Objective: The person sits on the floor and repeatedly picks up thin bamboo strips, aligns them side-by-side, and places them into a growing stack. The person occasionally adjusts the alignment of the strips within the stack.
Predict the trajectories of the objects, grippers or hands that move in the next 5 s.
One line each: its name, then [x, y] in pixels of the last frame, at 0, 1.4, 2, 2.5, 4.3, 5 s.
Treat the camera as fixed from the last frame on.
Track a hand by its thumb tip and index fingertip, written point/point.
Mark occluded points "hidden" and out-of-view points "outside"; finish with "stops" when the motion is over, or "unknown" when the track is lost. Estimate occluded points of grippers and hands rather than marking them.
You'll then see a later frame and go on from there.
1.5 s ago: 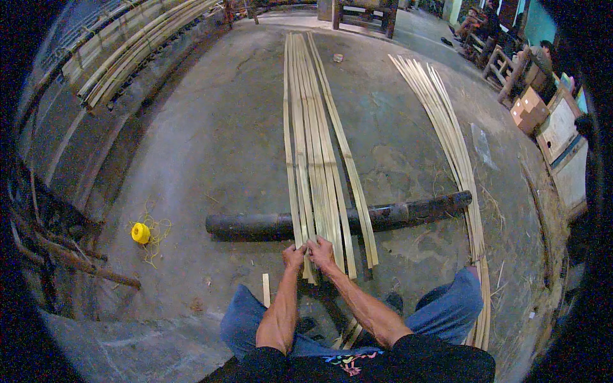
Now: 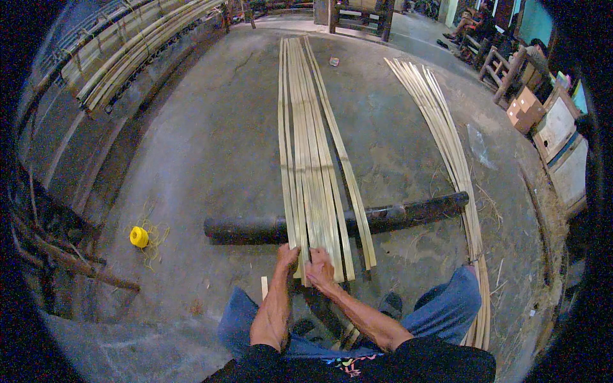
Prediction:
long thin bamboo strip: [343, 161] [343, 164] [340, 159] [300, 159] [283, 166] [286, 168]
long thin bamboo strip: [349, 161] [349, 161] [349, 161] [349, 161] [349, 161] [314, 153]
left hand: [300, 247]/[297, 247] [299, 247]/[298, 249] [299, 248]/[298, 248] [303, 248]/[299, 249] [292, 248]/[284, 238] [296, 250]/[288, 238]
right hand: [309, 260]/[312, 250] [357, 234]/[362, 223] [352, 220]/[358, 208] [310, 221]/[316, 209] [327, 231]/[331, 220] [323, 215]/[323, 211]

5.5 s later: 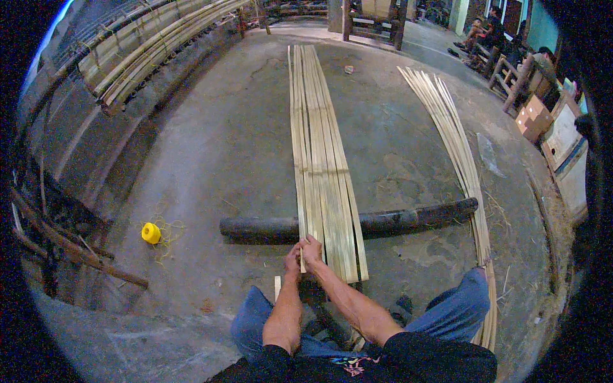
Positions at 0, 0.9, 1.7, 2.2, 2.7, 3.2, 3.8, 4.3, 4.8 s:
long thin bamboo strip: hidden hidden hidden hidden hidden [317, 170] [359, 171] [353, 170] [350, 170]
left hand: [298, 246]/[299, 240] [299, 244]/[299, 247] [298, 246]/[296, 241] [296, 252]/[292, 245] [290, 243]/[289, 247] [305, 251]/[300, 246] [309, 253]/[302, 244] [323, 247]/[315, 235] [353, 256]/[350, 246]
right hand: [301, 239]/[307, 232] [306, 242]/[311, 228] [305, 245]/[311, 233] [303, 257]/[308, 245] [302, 256]/[306, 247] [311, 230]/[319, 221] [378, 245]/[378, 237] [368, 244]/[373, 234] [355, 252]/[361, 239]

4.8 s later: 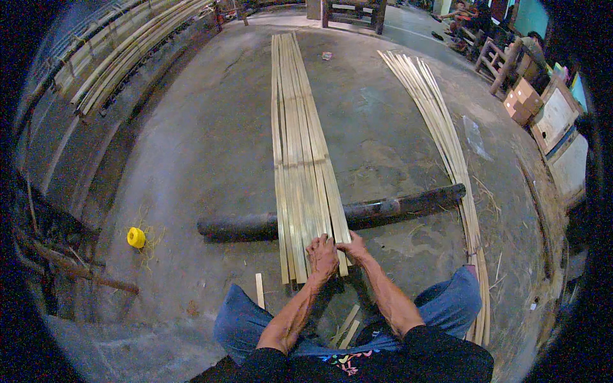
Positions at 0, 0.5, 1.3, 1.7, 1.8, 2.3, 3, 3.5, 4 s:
long thin bamboo strip: [327, 160] [325, 157] [323, 157] [328, 157] [331, 157] [310, 157] [293, 165] stops
left hand: [334, 249]/[331, 239] [333, 248]/[331, 238] [335, 254]/[333, 239] [344, 257]/[340, 239] [344, 257]/[341, 240] [330, 251]/[329, 239] [293, 244]/[288, 247] stops
right hand: [336, 245]/[342, 231] [338, 240]/[339, 237] [338, 239]/[342, 236] [345, 238]/[349, 237] [349, 235]/[354, 234] [324, 218]/[325, 219] [303, 238]/[306, 238] [298, 237]/[301, 238] [300, 247]/[301, 245]

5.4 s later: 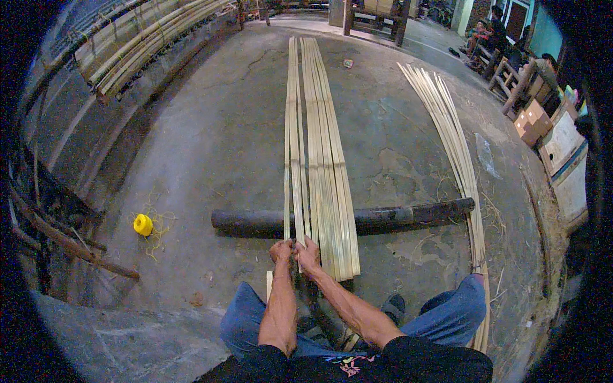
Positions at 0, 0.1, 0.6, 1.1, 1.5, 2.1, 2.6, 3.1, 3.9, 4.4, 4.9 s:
long thin bamboo strip: [304, 167] [304, 167] [304, 167] [303, 167] [303, 167] [298, 167] [297, 164] [293, 166] [293, 167] [295, 166] [342, 161]
left hand: [292, 240]/[289, 244] [289, 237]/[287, 240] [291, 239]/[287, 244] [293, 241]/[287, 242] [291, 242]/[285, 240] [289, 242]/[284, 241] [294, 242]/[290, 241] [287, 241]/[292, 243] [284, 235]/[280, 224] [287, 229]/[283, 224] [293, 227]/[287, 229]
right hand: [297, 243]/[297, 239] [295, 241]/[295, 238] [292, 251]/[299, 248] [308, 250]/[310, 242] [307, 245]/[310, 236] [305, 247]/[310, 242] [302, 231]/[306, 225] [293, 239]/[290, 240] [296, 251]/[299, 242] [298, 249]/[301, 241] [345, 212]/[342, 210]

